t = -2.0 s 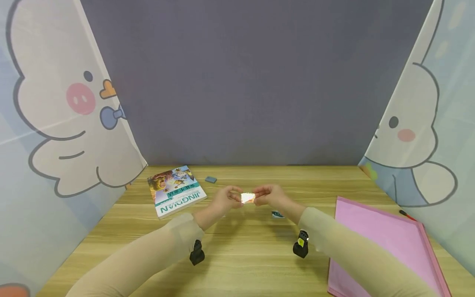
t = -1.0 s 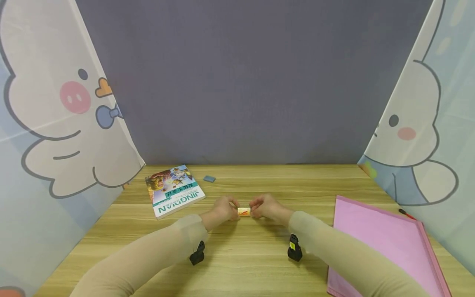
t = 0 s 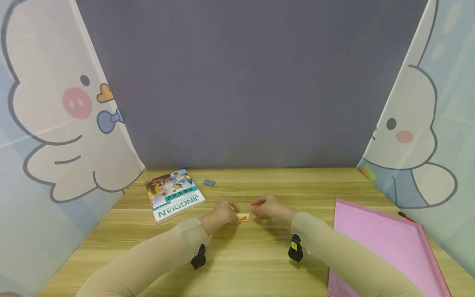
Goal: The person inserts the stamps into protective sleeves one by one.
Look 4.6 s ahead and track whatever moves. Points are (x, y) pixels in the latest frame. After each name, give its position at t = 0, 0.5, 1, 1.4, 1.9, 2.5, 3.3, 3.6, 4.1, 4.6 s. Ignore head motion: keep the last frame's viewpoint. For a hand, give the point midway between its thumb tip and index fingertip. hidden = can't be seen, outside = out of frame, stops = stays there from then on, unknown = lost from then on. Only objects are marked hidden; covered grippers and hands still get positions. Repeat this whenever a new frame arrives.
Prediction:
teal and white stamp: (278, 217) (278, 217) (278, 217) (278, 217) (277, 217) (277, 217) (278, 215) (279, 214) (282, 209) (282, 201)
clear plastic protective sleeve: hidden hidden hidden hidden (284, 242) (285, 239) (285, 239) (284, 241) (278, 227) (269, 212)
left hand: (238, 221) (251, 218) (271, 233) (280, 243) (281, 247) (281, 248) (280, 250) (281, 244) (277, 230) (269, 213)
right hand: (252, 212) (263, 205) (276, 207) (283, 211) (282, 219) (282, 220) (282, 221) (283, 220) (286, 215) (285, 204)

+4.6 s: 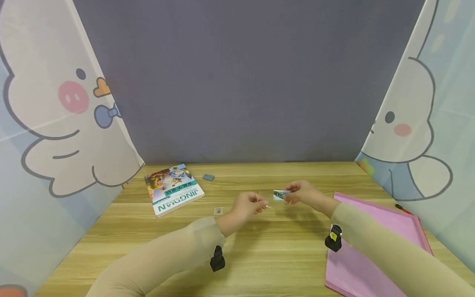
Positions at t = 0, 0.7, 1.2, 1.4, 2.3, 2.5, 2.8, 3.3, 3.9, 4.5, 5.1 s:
teal and white stamp: (281, 195) (278, 179) (273, 171) (272, 171) (266, 178) (266, 178) (265, 179) (265, 180) (264, 178) stops
clear plastic protective sleeve: (268, 206) (260, 185) (254, 173) (253, 174) (252, 175) (252, 175) (251, 175) (253, 177) (253, 178) (256, 178) (258, 177)
left hand: (268, 206) (260, 185) (256, 181) stops
right hand: (284, 198) (282, 182) (277, 174) (276, 173) (270, 180) (269, 181) (269, 182) (268, 182) (272, 180) (268, 179) (268, 176)

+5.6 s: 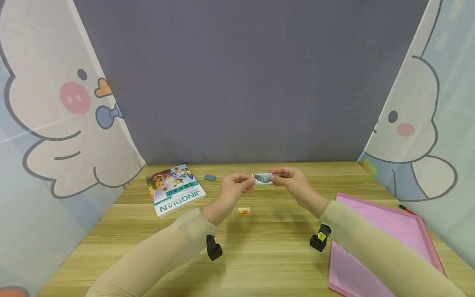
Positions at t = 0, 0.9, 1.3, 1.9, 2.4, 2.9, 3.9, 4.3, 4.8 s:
teal and white stamp: (263, 178) (262, 181) (261, 180) (265, 184) (272, 191) (276, 198) (277, 208) stops
clear plastic protective sleeve: (261, 178) (261, 181) (261, 180) (265, 184) (272, 191) (276, 198) (277, 208) stops
left hand: (254, 180) (254, 182) (254, 182) (259, 185) (266, 194) (269, 201) (271, 214) stops
right hand: (271, 177) (271, 180) (271, 177) (274, 185) (280, 192) (283, 199) (285, 210) (287, 209) (286, 206)

